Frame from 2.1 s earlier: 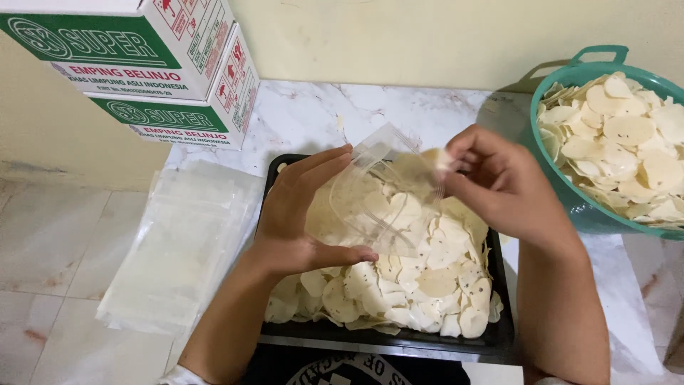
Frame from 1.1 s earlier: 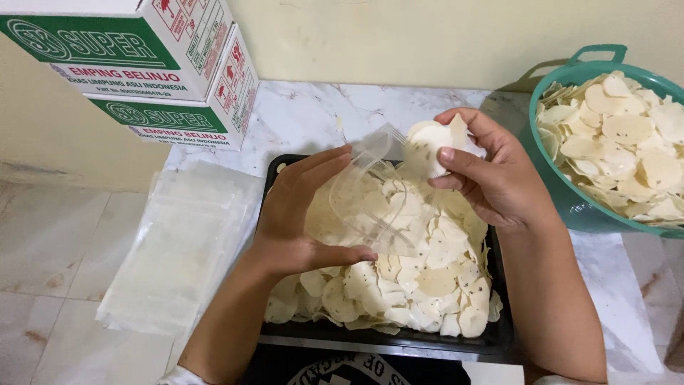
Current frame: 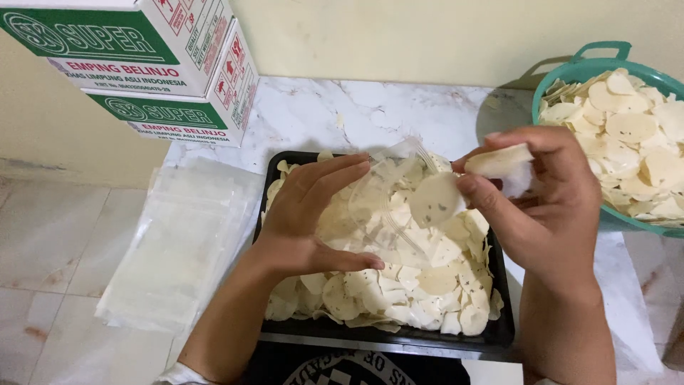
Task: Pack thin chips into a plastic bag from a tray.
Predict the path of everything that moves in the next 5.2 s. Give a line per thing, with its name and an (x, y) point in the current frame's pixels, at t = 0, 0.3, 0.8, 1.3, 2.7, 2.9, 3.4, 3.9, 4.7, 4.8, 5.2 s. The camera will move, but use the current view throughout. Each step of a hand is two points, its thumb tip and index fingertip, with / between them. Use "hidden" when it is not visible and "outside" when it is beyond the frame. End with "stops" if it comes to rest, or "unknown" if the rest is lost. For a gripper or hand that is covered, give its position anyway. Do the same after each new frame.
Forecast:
clear plastic zip bag: (379, 203) (384, 203) (386, 208) (299, 172) (306, 181) (301, 176) (340, 171) (343, 172) (348, 170) (348, 171) (365, 180)
small bunch of pale chips: (486, 173) (471, 201) hidden hidden hidden hidden hidden hidden hidden hidden hidden
left hand: (382, 268)/(365, 169) (381, 269)/(368, 170) (379, 273)/(371, 171) (255, 183)/(277, 118) (276, 276)/(316, 127) (302, 256)/(309, 139) (356, 241)/(309, 141) (364, 239)/(314, 142) (358, 227)/(331, 146) (363, 231)/(322, 143) (373, 250)/(338, 145)
right hand: (463, 183)/(498, 143) (457, 203)/(476, 186) (440, 252)/(411, 200) (478, 205)/(441, 174) (407, 249)/(392, 212) (414, 210)/(401, 180) (409, 206)/(401, 196) (404, 230)/(390, 197) (409, 221)/(388, 196) (411, 223)/(392, 194) (422, 207)/(404, 182)

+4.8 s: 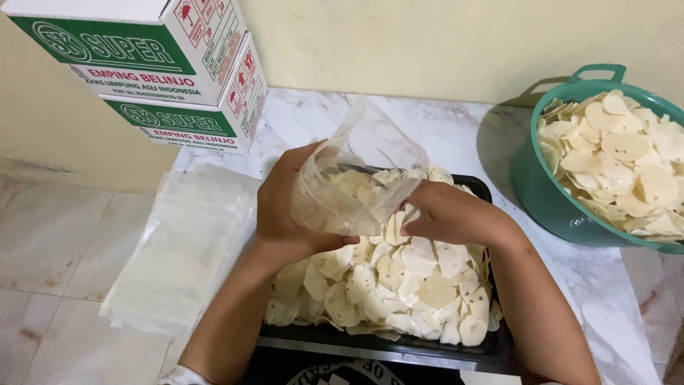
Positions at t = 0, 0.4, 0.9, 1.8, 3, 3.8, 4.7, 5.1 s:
clear plastic zip bag: (353, 179) (369, 187) (374, 193) (394, 214) (391, 209) (329, 168) (339, 205) (376, 166)
small bunch of pale chips: hidden (419, 203) (425, 191) (515, 197) hidden hidden hidden hidden
left hand: (366, 236)/(328, 151) (376, 254)/(344, 153) (375, 257)/(348, 153) (386, 270)/(376, 174) (383, 266)/(370, 168) (322, 219)/(317, 128) (276, 232)/(346, 146) (332, 174)/(341, 171)
right hand: (412, 231)/(394, 202) (423, 216)/(406, 191) (428, 205)/(426, 182) (527, 194)/(553, 179) (457, 176)/(450, 164) (389, 196)/(384, 168) (389, 219)/(380, 214) (427, 189)/(428, 185)

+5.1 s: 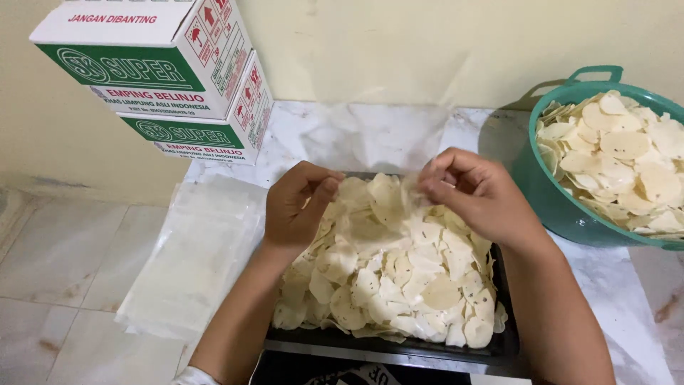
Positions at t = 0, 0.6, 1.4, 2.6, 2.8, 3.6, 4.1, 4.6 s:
clear plastic zip bag: (376, 171) (373, 182) (383, 180) (367, 189) (364, 185) (315, 182) (355, 184) (362, 190)
left hand: (334, 180)/(343, 177) (331, 183)/(338, 187) (370, 273)/(370, 165) (349, 258)/(362, 162) (350, 253)/(353, 156) (338, 259)/(293, 164) (364, 242)/(325, 157) (370, 238)/(336, 156)
right hand: (426, 192)/(427, 188) (419, 203)/(422, 196) (436, 201)/(422, 197) (406, 214)/(383, 164) (396, 222)/(375, 169) (410, 197)/(403, 178) (405, 221)/(410, 205) (412, 236)/(411, 228)

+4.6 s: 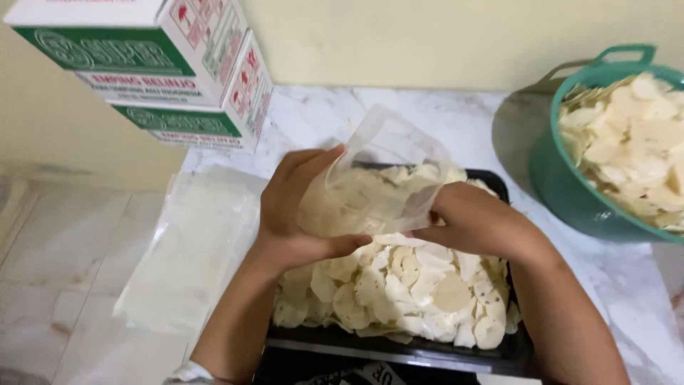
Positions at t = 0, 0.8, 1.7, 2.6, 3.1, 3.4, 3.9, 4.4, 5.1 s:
clear plastic zip bag: (369, 187) (389, 195) (392, 195) (390, 191) (387, 195) (396, 194) (394, 198) (403, 200) (401, 196)
small bunch of pale chips: hidden hidden hidden hidden (440, 152) (471, 166) hidden hidden hidden
left hand: (377, 239)/(341, 150) (378, 261)/(360, 164) (378, 257)/(361, 161) (379, 250)/(358, 159) (379, 252)/(358, 160) (382, 254)/(363, 161) (380, 256)/(363, 163) stops
right hand: (421, 233)/(420, 225) (411, 189)/(419, 187) (500, 148)/(492, 129) (396, 216)/(392, 200) (447, 159)/(460, 130) (494, 173)/(514, 150) (478, 183)/(467, 165) (529, 175)/(516, 155) (519, 151)/(504, 134)

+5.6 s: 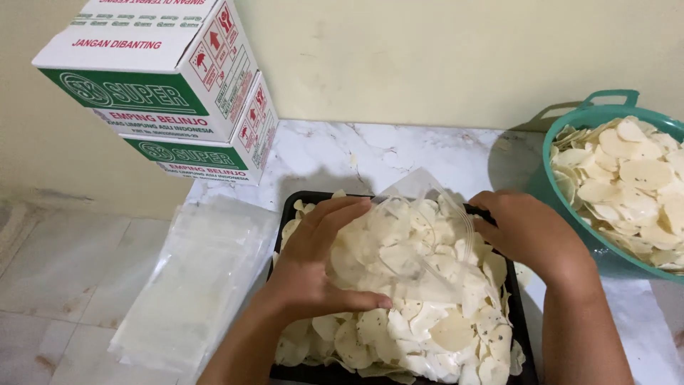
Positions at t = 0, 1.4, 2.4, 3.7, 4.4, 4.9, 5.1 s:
clear plastic zip bag: (406, 244) (405, 251) (406, 251) (409, 251) (405, 242) (357, 213) (369, 216)
left hand: (385, 310)/(370, 207) (385, 320)/(374, 210) (387, 319)/(378, 214) (389, 317)/(377, 212) (384, 309)/(369, 203) (369, 261)/(320, 178) (379, 267)/(336, 181)
right hand: (481, 224)/(476, 209) (488, 227)/(478, 202) (534, 197)/(547, 186) (491, 233)/(474, 213) (481, 243)/(472, 215) (445, 257)/(442, 229) (380, 294)/(391, 267)

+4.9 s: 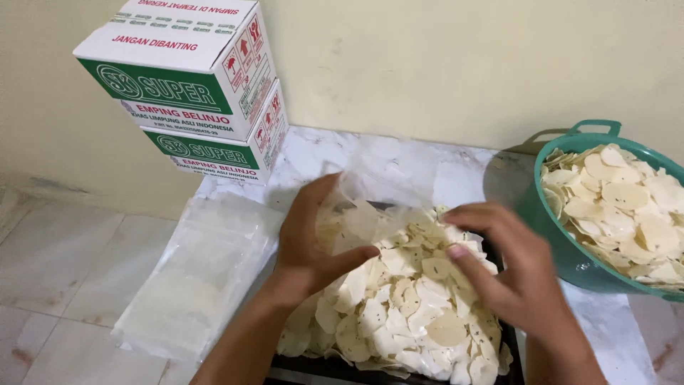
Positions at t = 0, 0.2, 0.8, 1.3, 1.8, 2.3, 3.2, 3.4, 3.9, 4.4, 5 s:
clear plastic zip bag: (372, 209) (382, 212) (397, 212) (408, 206) (412, 222) (405, 216) (396, 239) (394, 239) (408, 232) (411, 239) (423, 242)
left hand: (380, 253)/(340, 175) (389, 258)/(353, 179) (353, 223)/(358, 192) (363, 222)/(365, 211) (376, 247)/(370, 256) (384, 281)/(386, 211) (372, 307)/(392, 232) (373, 328)/(392, 211) (377, 319)/(394, 235) (378, 310)/(398, 245) (380, 306)/(395, 251)
right hand: (450, 251)/(448, 226) (388, 283)/(398, 261) (450, 232)/(444, 239) (464, 216)/(456, 223) (440, 254)/(433, 252) (451, 231)/(449, 235) (430, 267)/(413, 212) (425, 286)/(416, 269) (444, 281)/(430, 246) (428, 294)/(437, 302) (436, 286)/(428, 257)

